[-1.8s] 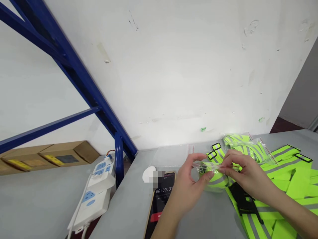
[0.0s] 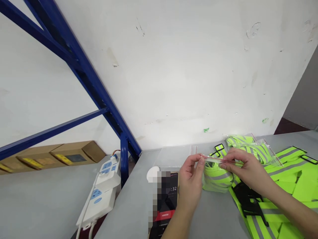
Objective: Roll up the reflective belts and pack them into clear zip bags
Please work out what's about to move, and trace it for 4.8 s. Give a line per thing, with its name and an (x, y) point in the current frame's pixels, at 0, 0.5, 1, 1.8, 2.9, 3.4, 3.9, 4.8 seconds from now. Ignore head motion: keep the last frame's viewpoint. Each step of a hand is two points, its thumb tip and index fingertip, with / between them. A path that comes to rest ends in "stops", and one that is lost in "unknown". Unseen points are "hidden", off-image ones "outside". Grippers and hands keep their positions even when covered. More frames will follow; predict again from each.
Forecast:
rolled reflective belt in clear zip bag: (217, 176) (220, 178) (222, 179) (224, 181) (224, 141) (225, 143) stops
left hand: (202, 160)/(204, 159) (212, 163)/(212, 163) (215, 165)/(216, 165) (221, 171)/(220, 172) (255, 212)/(251, 199) (184, 184)/(178, 159) (156, 171)/(159, 162) (131, 215)/(137, 209)
right hand: (220, 162)/(222, 164) (222, 165)/(223, 170) (221, 169)/(220, 167) (222, 171)/(224, 176) (236, 138)/(238, 133) (234, 148)/(239, 134) (182, 181)/(168, 185) (181, 189)/(159, 192)

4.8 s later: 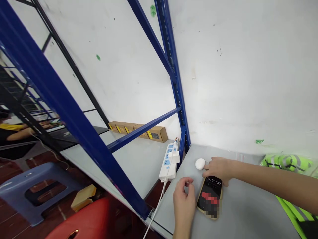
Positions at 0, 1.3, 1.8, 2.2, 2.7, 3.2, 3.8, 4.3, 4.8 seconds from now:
neon reflective belt with black buckle: (301, 216) (301, 216) (301, 216) (301, 216) outside outside outside outside outside
left hand: (192, 183)/(193, 181) outside outside/(307, 196) (283, 183)/(266, 171) (269, 172)/(258, 156) (278, 164)/(269, 160) outside outside (313, 233)/outside
right hand: (227, 184)/(206, 178) outside outside unknown

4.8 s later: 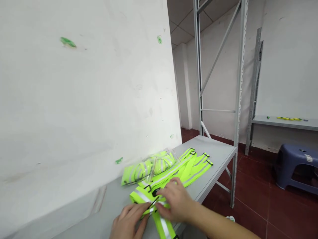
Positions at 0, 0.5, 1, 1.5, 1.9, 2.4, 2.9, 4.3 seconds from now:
neon reflective belt with black buckle: (164, 186) (165, 196) (172, 193) (169, 198) (167, 194) (168, 193) (165, 191) (156, 206)
left hand: (148, 212)/(153, 203) (157, 231)/(131, 195) (160, 228)/(146, 196) (149, 217)/(151, 198) (160, 236)/(138, 213) outside/(156, 203) (118, 207)/(135, 212) (110, 238)/(106, 223)
right hand: (160, 206)/(158, 190) (178, 189)/(201, 157) (182, 182)/(179, 174) (155, 224)/(144, 203) (164, 214)/(158, 210) (165, 216)/(150, 213) (164, 204)/(154, 205) outside/(119, 238)

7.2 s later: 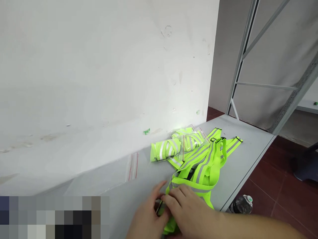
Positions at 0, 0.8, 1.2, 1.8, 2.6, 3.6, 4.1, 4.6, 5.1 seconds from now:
neon reflective belt with black buckle: (193, 186) (216, 173) (231, 169) (227, 163) (224, 163) (214, 155) (211, 155) (228, 159) (226, 155)
right hand: outside/(161, 200) (213, 181)/(199, 170) (228, 154)/(226, 149) (227, 141)/(228, 138) (226, 141)/(222, 140) (236, 136)/(235, 144) (230, 123)/(234, 121) (217, 159)/(213, 148) (212, 124)/(208, 122)

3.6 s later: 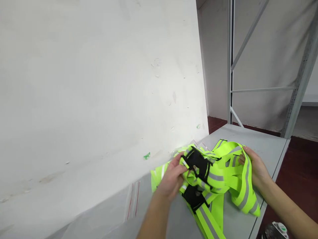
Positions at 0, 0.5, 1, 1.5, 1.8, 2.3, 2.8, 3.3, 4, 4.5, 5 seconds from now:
neon reflective belt with black buckle: (221, 174) (219, 173) (239, 176) (232, 175) (231, 171) (196, 168) (192, 185) (196, 202) (200, 196) (182, 186) (195, 155)
left hand: (191, 169)/(189, 155) (159, 157)/(158, 163) (223, 190)/(214, 175) (190, 134)/(193, 128) (183, 112)/(184, 125) (160, 144)/(165, 138) (126, 175)/(136, 167) (157, 224)/(158, 199) outside outside/(101, 207) unknown
right hand: (243, 148)/(244, 156) (232, 134)/(237, 129) (226, 178)/(221, 163) (209, 142)/(207, 138) (190, 111)/(189, 125) (189, 93)/(172, 100) (222, 128)/(214, 131) (213, 153)/(212, 155) (225, 162)/(220, 154) unknown

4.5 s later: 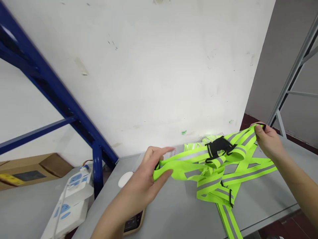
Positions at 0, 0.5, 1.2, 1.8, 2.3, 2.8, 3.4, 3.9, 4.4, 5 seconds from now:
neon reflective belt with black buckle: (215, 163) (235, 149) (201, 177) (202, 173) (203, 149) (232, 171) (239, 175) (242, 169) (230, 163) (238, 158)
left hand: (170, 170)/(171, 152) (168, 135)/(163, 129) (195, 174)/(192, 163) (195, 212)/(195, 197) (177, 186)/(177, 173) (182, 172)/(180, 162) (226, 145)/(225, 145) (244, 148)/(237, 145) (236, 132)/(236, 132) (230, 125)/(230, 125)

